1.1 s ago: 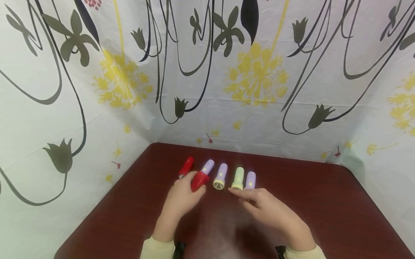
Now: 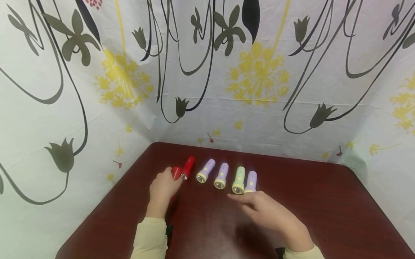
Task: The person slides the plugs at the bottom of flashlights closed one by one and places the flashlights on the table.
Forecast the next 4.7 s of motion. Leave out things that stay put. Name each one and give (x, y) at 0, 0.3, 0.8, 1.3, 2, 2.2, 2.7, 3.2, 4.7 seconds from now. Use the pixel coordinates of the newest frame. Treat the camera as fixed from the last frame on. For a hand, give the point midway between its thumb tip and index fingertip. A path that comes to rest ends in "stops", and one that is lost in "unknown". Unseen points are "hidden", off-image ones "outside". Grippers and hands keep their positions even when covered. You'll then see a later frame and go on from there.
red flashlight: (174, 177) (175, 176) (191, 175) (219, 186) (265, 214) (266, 213) (266, 215) (266, 207) hidden
left hand: (181, 176) (182, 175) (198, 173) (226, 176) (275, 209) (278, 206) (277, 207) (277, 218) unknown
right hand: (237, 201) (238, 202) (242, 198) (266, 189) (272, 190) (274, 190) (281, 192) (281, 194) unknown

